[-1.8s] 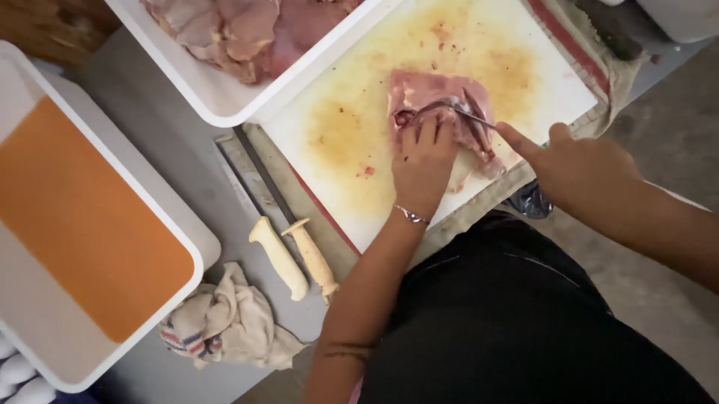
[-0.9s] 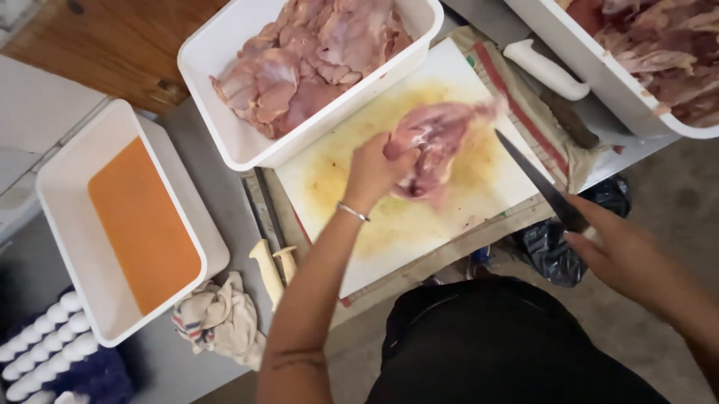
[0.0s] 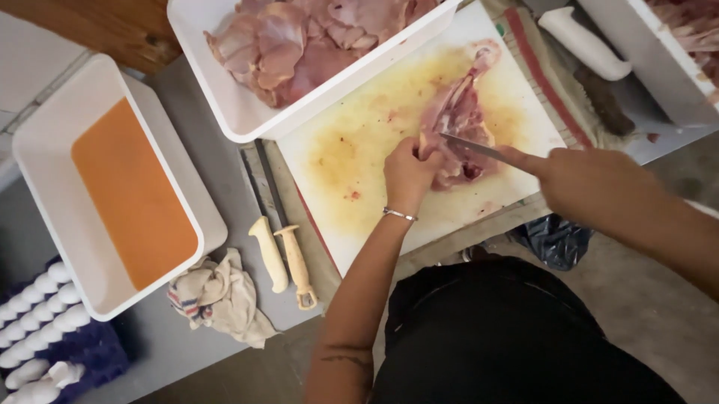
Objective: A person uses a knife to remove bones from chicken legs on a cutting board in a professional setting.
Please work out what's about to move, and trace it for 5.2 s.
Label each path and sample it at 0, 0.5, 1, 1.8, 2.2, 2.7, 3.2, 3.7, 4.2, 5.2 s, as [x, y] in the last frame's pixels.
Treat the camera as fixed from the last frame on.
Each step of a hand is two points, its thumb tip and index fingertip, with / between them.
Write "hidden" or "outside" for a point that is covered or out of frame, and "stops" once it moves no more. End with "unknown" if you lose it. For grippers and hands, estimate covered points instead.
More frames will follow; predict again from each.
white-handled boning knife: [494, 154] [487, 155] [483, 164] [482, 177] [463, 172] [522, 216] [520, 223] [518, 173] [484, 180] [535, 169]
raw chicken leg meat: [458, 129] [455, 127] [458, 131] [453, 136] [454, 140] [454, 143] [459, 149] [431, 148] [447, 144] [418, 139]
left hand: [436, 154]/[418, 164] [433, 156]/[417, 165] [433, 154]/[415, 164] [446, 152]/[412, 162] [435, 163]/[410, 164] [432, 167]/[410, 164] [455, 111]/[445, 119] [401, 167]/[404, 161] [427, 169]/[428, 169] [450, 161]/[435, 174]
right hand: [569, 181]/[491, 144] [554, 180]/[492, 149] [553, 187]/[474, 157] [536, 227]/[494, 168] [517, 216]/[473, 168] [586, 262]/[539, 219] [571, 262]/[537, 223] [577, 227]/[531, 170] [541, 233]/[503, 188] [575, 208]/[550, 164]

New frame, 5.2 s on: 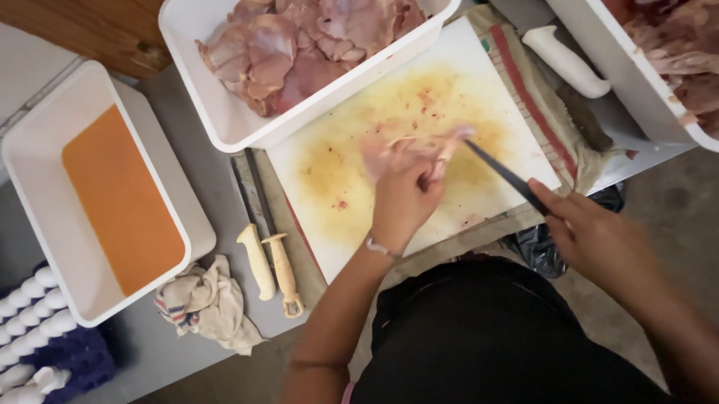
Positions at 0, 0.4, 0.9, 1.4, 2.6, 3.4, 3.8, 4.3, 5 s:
white-handled boning knife: [519, 185] [565, 198] [535, 185] [561, 184] [477, 205] [481, 211] [437, 199] [466, 200] [464, 185]
raw chicken leg meat: [404, 155] [407, 152] [406, 156] [417, 176] [407, 165] [381, 160] [364, 168] [367, 159] [363, 164]
left hand: [436, 177]/[421, 189] [446, 184]/[432, 180] [447, 196]/[434, 198] [425, 82]/[438, 69] [433, 181]/[431, 186] [394, 190]/[392, 173] [369, 194]/[367, 185] [396, 177]/[390, 174] [389, 182]/[386, 185]
right hand: [557, 224]/[534, 180] [591, 244]/[584, 200] [567, 227]/[556, 183] [582, 228]/[582, 186] [516, 252]/[492, 208] [516, 256]/[499, 212] [478, 238]/[455, 201] [515, 246]/[487, 207] [513, 233]/[489, 199]

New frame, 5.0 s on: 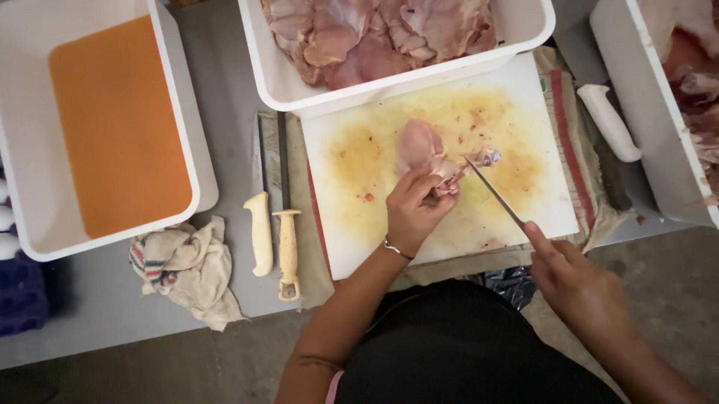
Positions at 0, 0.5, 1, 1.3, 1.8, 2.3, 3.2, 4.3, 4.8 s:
white-handled boning knife: [506, 205] [503, 242] [479, 213] [487, 216] [543, 238] [521, 233] [505, 249] [507, 225] [508, 242]
raw chicken leg meat: [427, 157] [427, 158] [427, 156] [428, 160] [449, 168] [442, 168] [430, 198] [457, 210] [456, 217]
left hand: [444, 182]/[442, 185] [433, 188]/[426, 189] [428, 187]/[421, 192] [429, 190]/[413, 206] [447, 197]/[479, 158] [446, 191]/[454, 182] [438, 242]/[435, 229] [437, 218]/[442, 214] [441, 223]/[433, 227]
right hand: [540, 261]/[532, 223] [534, 292]/[517, 247] [509, 262]/[495, 223] [516, 272]/[505, 225] [560, 292]/[556, 243] [547, 287]/[537, 237] [549, 304]/[526, 250] [578, 265]/[515, 227] [577, 288]/[519, 236]

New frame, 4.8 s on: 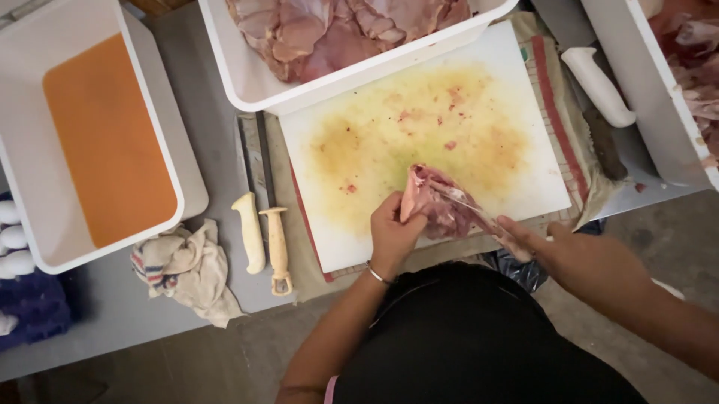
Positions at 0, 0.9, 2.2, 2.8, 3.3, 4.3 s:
white-handled boning knife: [494, 224] [499, 183] [453, 163] [464, 186] [474, 168] [428, 176]
raw chicken leg meat: [436, 203] [427, 175] [417, 173] [409, 172] [430, 172] [404, 182]
left hand: [424, 210]/[415, 215] [428, 183]/[421, 181] [404, 168]/[404, 190] [395, 183]/[385, 182] [408, 175]/[432, 161] [423, 190]/[423, 191]
right hand: [569, 267]/[503, 218] [533, 231]/[516, 186] [499, 200]/[469, 162] [503, 221]/[475, 181] [513, 209]/[487, 168] [465, 212]/[440, 175]

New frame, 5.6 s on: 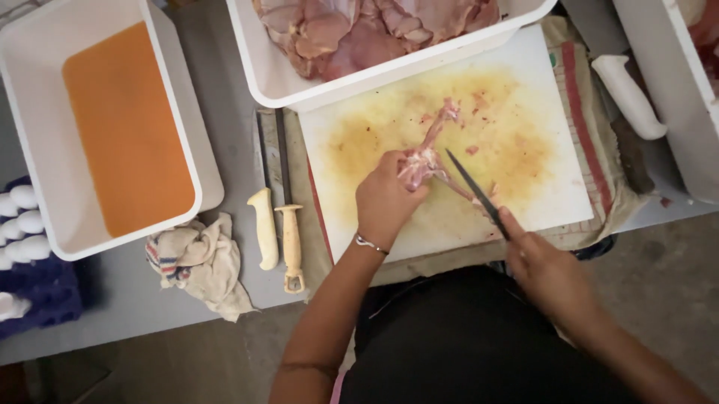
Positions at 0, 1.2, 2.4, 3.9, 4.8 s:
white-handled boning knife: [484, 200] [508, 217] [456, 177] [685, 242] [633, 219]
raw chicken leg meat: [413, 171] [429, 183] [431, 184] [467, 202] [458, 185]
chicken leg bones: [438, 160] [458, 167] [459, 167] [542, 114] hidden
left hand: [425, 185]/[408, 161] [458, 210]/[422, 171] [450, 198]/[425, 172] [511, 133]/[519, 121] [455, 204]/[461, 195]
right hand: [508, 255]/[505, 209] [547, 266]/[516, 238] [487, 222]/[466, 185] [658, 296]/[692, 265] [614, 271]/[617, 226]

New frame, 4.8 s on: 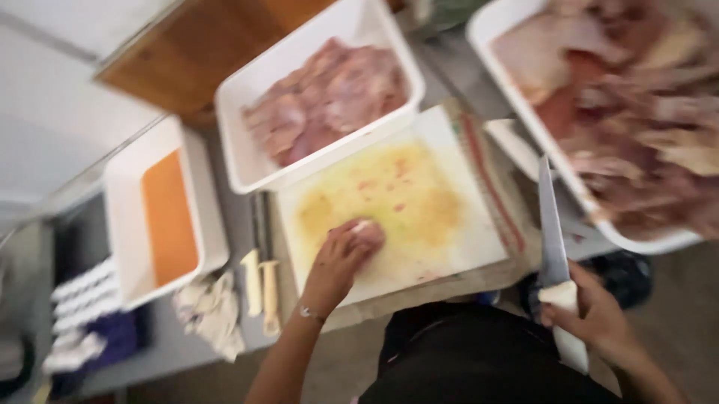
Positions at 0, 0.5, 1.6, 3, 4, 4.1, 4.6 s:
white-handled boning knife: [555, 258] [526, 257] [421, 286] [463, 292] [514, 317] [512, 314] [554, 309]
raw chicken leg meat: [361, 239] [334, 216] [376, 241] [375, 244] [271, 102] [310, 101] [367, 78]
left hand: [364, 254]/[368, 247] [317, 189]/[321, 210] [367, 266]/[366, 259] [340, 254]/[336, 251] [291, 125]/[284, 145] [301, 125]/[306, 132] [376, 93]/[381, 91]
right hand: [542, 310]/[545, 266] [515, 298]/[514, 261] [434, 322]/[433, 281] [487, 348]/[482, 298] [514, 366]/[530, 334] [504, 365]/[525, 328] [536, 352]/[568, 327]

